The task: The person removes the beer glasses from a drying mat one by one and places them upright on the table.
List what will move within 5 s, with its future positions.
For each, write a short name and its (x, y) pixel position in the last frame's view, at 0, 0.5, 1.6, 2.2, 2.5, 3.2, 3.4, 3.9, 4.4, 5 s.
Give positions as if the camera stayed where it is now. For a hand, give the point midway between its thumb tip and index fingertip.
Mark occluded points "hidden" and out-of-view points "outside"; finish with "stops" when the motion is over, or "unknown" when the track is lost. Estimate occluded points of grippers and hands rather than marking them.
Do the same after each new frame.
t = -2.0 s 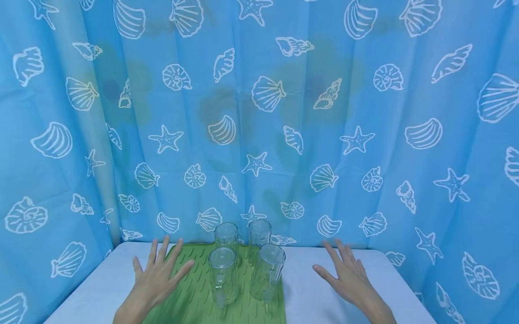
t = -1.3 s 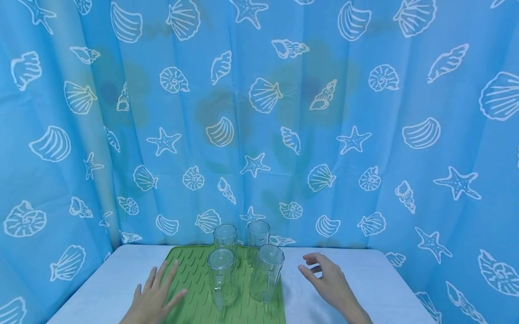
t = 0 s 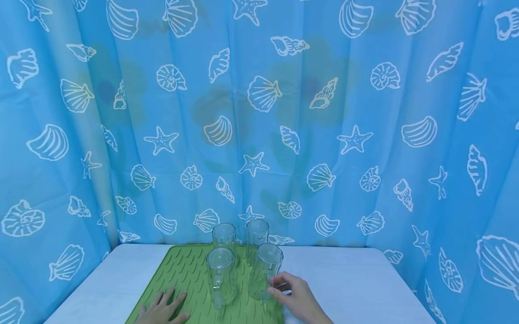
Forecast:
clear glass beer mug: (265, 272) (262, 271) (259, 274) (260, 273) (260, 274) (273, 259) (277, 255) (281, 251) (284, 245) (288, 238)
right hand: (271, 280) (269, 277) (265, 281) (265, 281) (266, 280) (277, 265) (281, 262) (285, 259) (289, 253) (295, 244)

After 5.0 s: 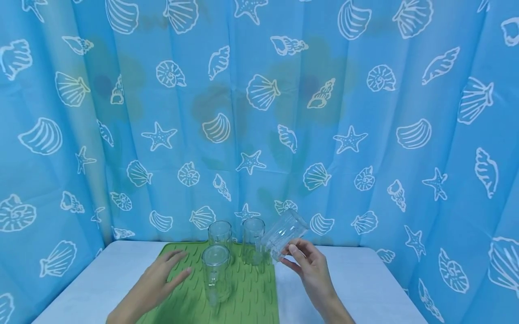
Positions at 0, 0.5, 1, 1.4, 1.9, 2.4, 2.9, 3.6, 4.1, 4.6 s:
clear glass beer mug: (285, 235) (285, 231) (286, 231) (284, 233) (282, 231) (280, 229) (277, 228) (272, 236) (270, 244) (271, 249)
left hand: (201, 256) (238, 237) (265, 228) (267, 227) (264, 226) (264, 224) (261, 220) (259, 219) (266, 223) (270, 227)
right hand: (292, 240) (295, 234) (297, 233) (298, 236) (296, 236) (296, 235) (297, 235) (298, 235) (286, 243) (278, 254)

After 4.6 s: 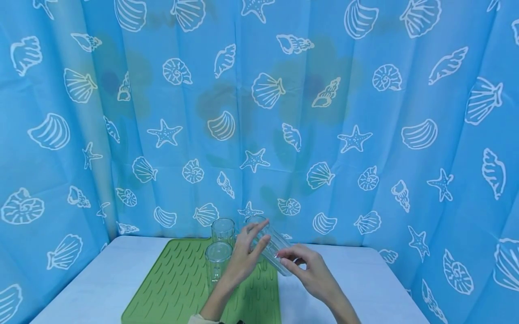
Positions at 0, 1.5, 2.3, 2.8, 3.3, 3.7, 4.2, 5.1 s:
clear glass beer mug: (274, 247) (282, 242) (286, 240) (287, 240) (291, 241) (291, 243) (292, 252) (293, 254)
left hand: (273, 225) (270, 225) (217, 240) (196, 260) (195, 283) (194, 287) stops
right hand: (281, 251) (288, 247) (293, 243) (294, 243) (296, 244) (296, 246) (296, 250) (296, 255)

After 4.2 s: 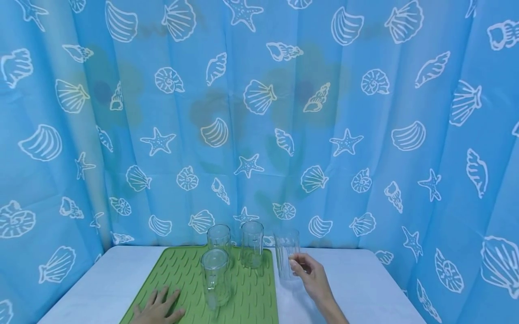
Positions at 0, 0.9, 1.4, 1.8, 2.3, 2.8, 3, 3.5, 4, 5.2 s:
right hand: (292, 254) (291, 259) (291, 259) (290, 254) (291, 252) (292, 256) (294, 257) (294, 256) (287, 255) (239, 276)

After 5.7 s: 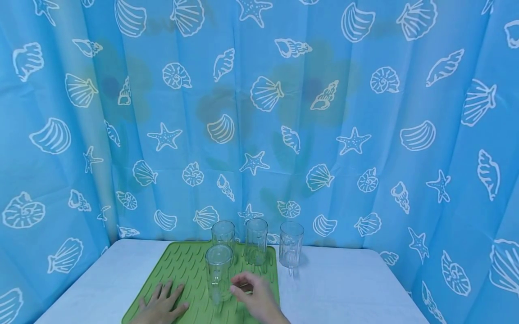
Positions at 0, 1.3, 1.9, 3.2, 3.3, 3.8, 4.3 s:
clear glass beer mug: (221, 273) (219, 273) (219, 273) (248, 251) (254, 250) (268, 247) (268, 247)
right hand: (236, 279) (220, 285) (218, 285) (248, 265) (253, 262) (266, 256) (266, 257)

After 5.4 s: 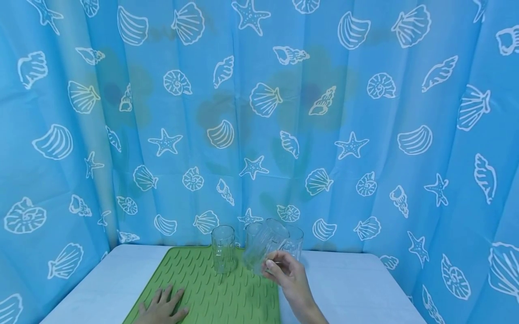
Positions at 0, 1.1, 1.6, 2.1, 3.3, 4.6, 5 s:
clear glass beer mug: (266, 246) (271, 241) (273, 239) (274, 237) (269, 239) (261, 249) (262, 253)
left hand: (195, 294) (213, 284) (232, 258) (252, 237) (252, 231) (251, 229) (255, 231)
right hand: (270, 255) (279, 248) (283, 245) (287, 244) (281, 243) (276, 247) (266, 257)

